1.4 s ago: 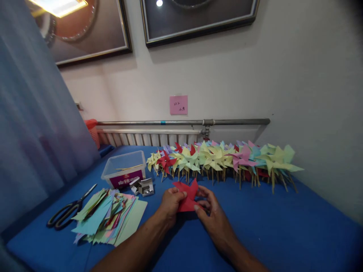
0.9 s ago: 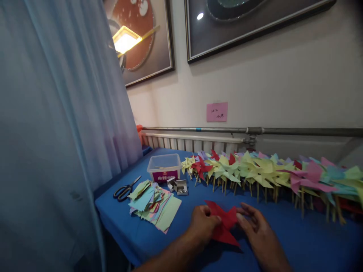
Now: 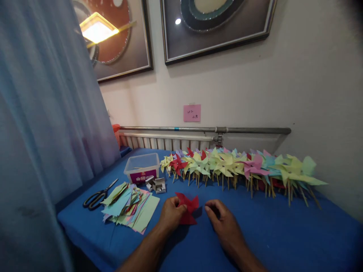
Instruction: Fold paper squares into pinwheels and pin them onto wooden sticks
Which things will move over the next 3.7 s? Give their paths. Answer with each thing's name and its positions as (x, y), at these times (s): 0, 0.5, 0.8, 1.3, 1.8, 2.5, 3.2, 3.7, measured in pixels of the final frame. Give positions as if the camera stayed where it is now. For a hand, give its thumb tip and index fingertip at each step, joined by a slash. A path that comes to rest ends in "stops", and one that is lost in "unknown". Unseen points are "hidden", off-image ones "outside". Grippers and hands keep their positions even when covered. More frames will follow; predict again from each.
red folded paper pinwheel: (188, 208) (180, 209) (179, 210) (182, 209) (184, 209) (183, 207) (182, 210) (179, 210)
left hand: (188, 206)/(184, 209) (177, 204)/(174, 209) (172, 199)/(171, 202) (176, 201)/(176, 207) (180, 198)/(178, 207) (181, 203)/(180, 213) (175, 198)/(175, 207) (170, 207)/(171, 209)
right hand: (205, 205)/(204, 208) (212, 203)/(214, 216) (211, 203)/(214, 216) (213, 202)/(215, 214) (216, 201)/(215, 209) (210, 203)/(212, 215) stops

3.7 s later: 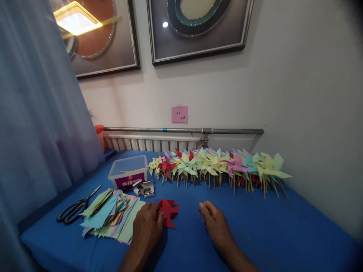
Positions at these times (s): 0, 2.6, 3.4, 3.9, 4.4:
red folded paper pinwheel: (168, 213) (108, 201) stops

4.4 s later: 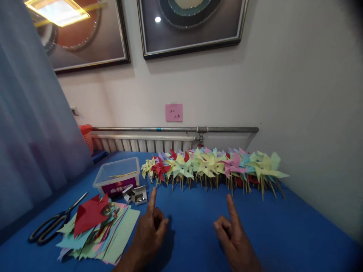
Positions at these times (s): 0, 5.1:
left hand: (163, 218)/(157, 190) (128, 231)/(127, 212)
right hand: (215, 216)/(226, 196) (193, 212)/(189, 201)

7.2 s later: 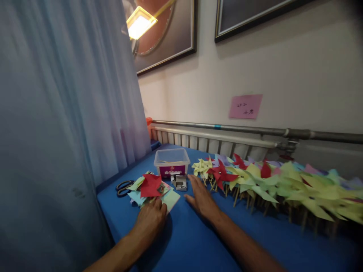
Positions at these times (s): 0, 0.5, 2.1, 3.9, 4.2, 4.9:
bunch of paper pinwheels on sticks: (230, 176) (233, 176) (211, 227) hidden hidden hidden
bunch of paper pinwheels on sticks: (302, 190) (302, 190) (302, 190) (282, 183) (274, 194) outside
left hand: (162, 213)/(165, 211) (207, 151)/(205, 155) unknown
right hand: (188, 194)/(186, 175) (336, 238)/(333, 238) (214, 234)/(223, 209) (293, 200)/(325, 198) (276, 200)/(301, 193) outside

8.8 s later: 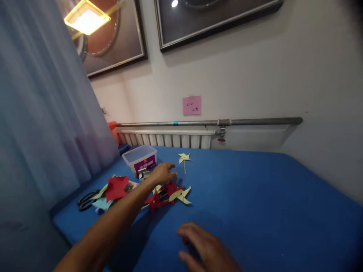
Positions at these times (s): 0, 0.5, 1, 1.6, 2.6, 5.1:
yellow pinwheel on stick: (181, 195) (181, 195) (181, 195) (193, 215) hidden hidden
red pinwheel on stick: (155, 201) (154, 201) (153, 202) (163, 213) hidden hidden
red pinwheel on stick: (171, 189) (171, 189) (171, 198) (171, 209) hidden hidden

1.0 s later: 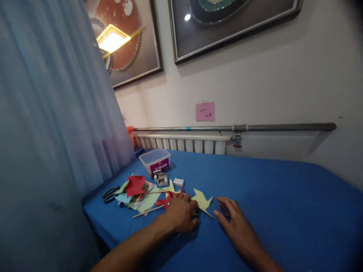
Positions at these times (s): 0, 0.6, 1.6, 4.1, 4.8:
yellow pinwheel on stick: (202, 202) (206, 219) hidden hidden hidden
red pinwheel on stick: (167, 202) (176, 214) hidden hidden hidden
red pinwheel on stick: (185, 200) (184, 211) hidden hidden hidden
left hand: (202, 226)/(199, 210) (177, 199)/(174, 194) outside (157, 221)/(157, 224) (160, 219)/(160, 221)
right hand: (216, 206)/(215, 198) (208, 239)/(198, 205) outside unknown

